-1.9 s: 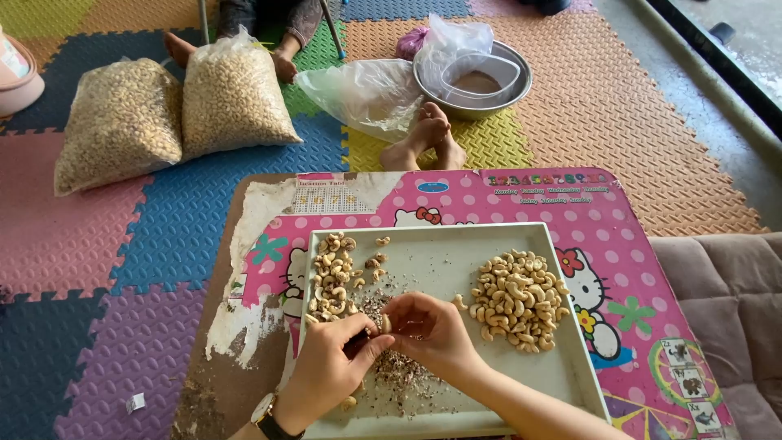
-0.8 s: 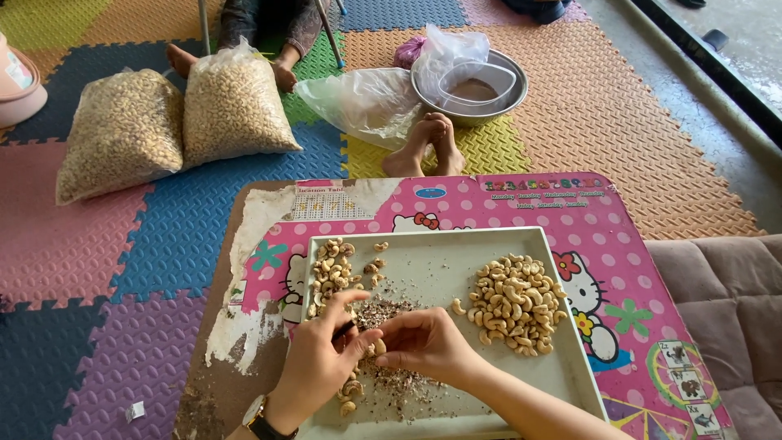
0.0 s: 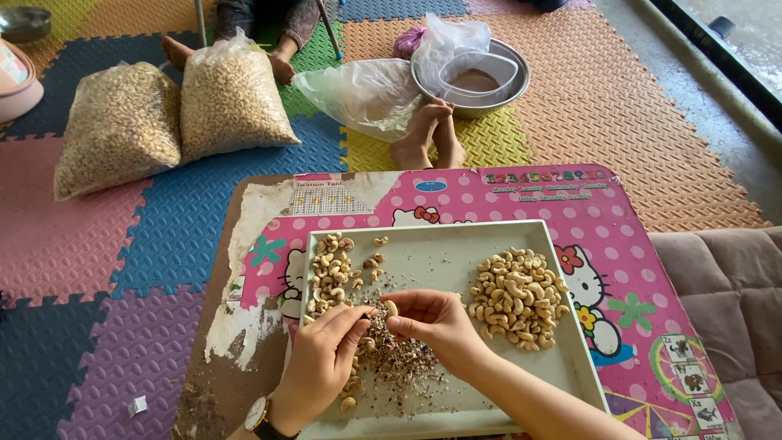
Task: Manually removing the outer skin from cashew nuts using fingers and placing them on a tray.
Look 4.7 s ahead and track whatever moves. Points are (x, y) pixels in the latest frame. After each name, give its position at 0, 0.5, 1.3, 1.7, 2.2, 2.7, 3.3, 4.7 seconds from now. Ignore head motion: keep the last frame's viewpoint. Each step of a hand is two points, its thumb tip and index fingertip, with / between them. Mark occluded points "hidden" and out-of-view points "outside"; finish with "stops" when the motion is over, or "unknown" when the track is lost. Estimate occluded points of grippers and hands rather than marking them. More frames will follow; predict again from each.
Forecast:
small black-handled peeling knife: (335, 332) (333, 342) (328, 342) (326, 338) (328, 337) (322, 340) (316, 342) (310, 334)
left hand: (367, 326)/(373, 310) (373, 335)/(388, 296) (367, 333)/(388, 301) (359, 333)/(388, 303) (359, 334)/(386, 303) (348, 321)/(362, 280) (361, 334)/(349, 347) (358, 320)/(364, 275)
right hand: (392, 325)/(383, 298) (391, 331)/(384, 304) (389, 336)/(383, 312) (388, 337)/(383, 313) (385, 336)/(385, 310) (393, 324)/(380, 310) (508, 287)/(507, 279) (393, 295)/(382, 293)

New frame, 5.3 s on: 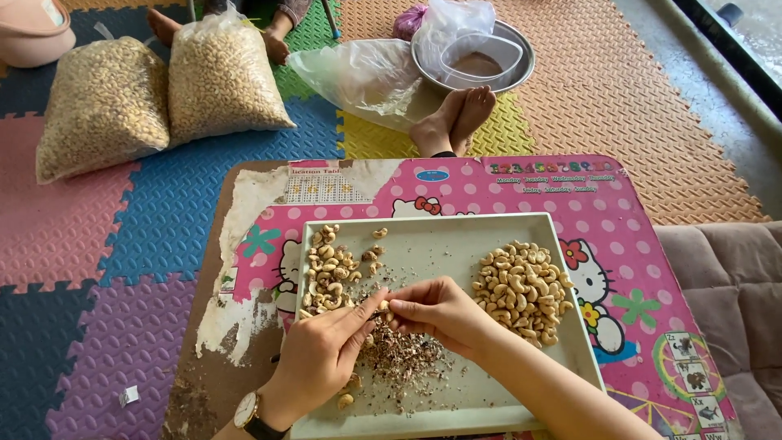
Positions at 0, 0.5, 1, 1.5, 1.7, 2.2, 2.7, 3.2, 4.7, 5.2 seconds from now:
left hand: (367, 328)/(386, 286) (364, 328)/(386, 283) (353, 324)/(384, 279) (352, 319)/(384, 283) (364, 320)/(381, 280) (371, 327)/(383, 280) (368, 325)/(382, 278) (366, 327)/(382, 278) (364, 320)/(379, 277) (351, 313)/(375, 275)

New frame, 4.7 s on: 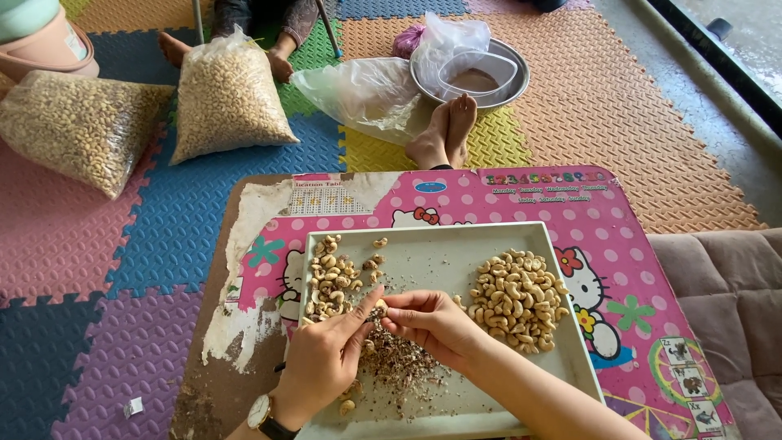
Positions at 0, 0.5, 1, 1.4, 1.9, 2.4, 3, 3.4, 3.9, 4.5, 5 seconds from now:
right hand: (396, 313)/(387, 305) (397, 312)/(385, 302) (391, 318)/(381, 299) (391, 320)/(381, 298) (391, 318)/(382, 299) (389, 324)/(380, 298) stops

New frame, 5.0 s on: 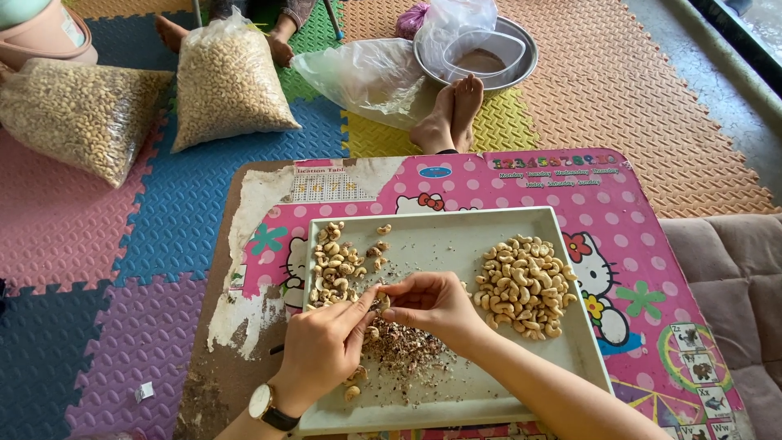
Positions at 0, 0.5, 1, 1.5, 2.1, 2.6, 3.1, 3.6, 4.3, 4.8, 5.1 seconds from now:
right hand: (391, 317)/(385, 295) (389, 318)/(385, 298) (389, 317)/(385, 296) (388, 317)/(385, 294) (396, 301)/(389, 294) stops

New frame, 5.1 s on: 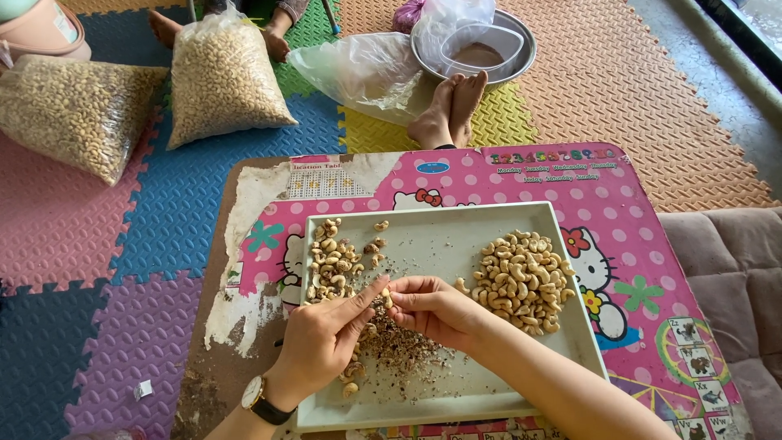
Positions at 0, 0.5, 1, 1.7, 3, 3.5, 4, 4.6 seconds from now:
right hand: (398, 296)/(389, 294) (398, 298)/(390, 293) (398, 300)/(390, 295) (397, 299)/(390, 295) (390, 317)/(381, 290) stops

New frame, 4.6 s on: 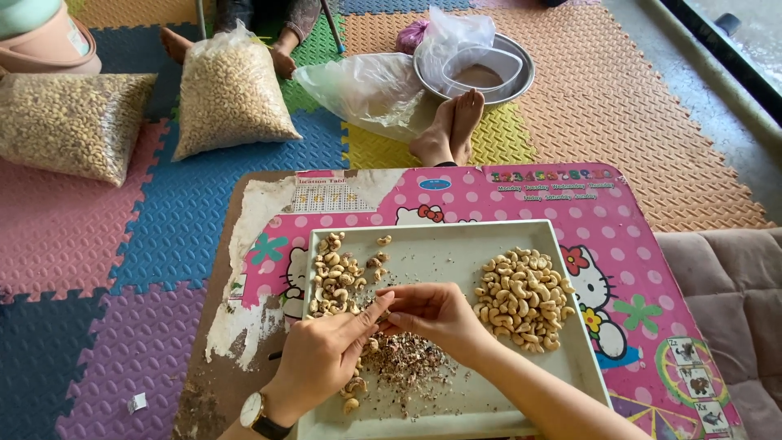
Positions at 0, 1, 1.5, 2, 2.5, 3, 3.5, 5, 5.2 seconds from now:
cashew nut: (385, 315) (384, 303) (382, 308) (385, 301) (384, 303) (384, 302) (391, 296) (386, 301) (387, 301)

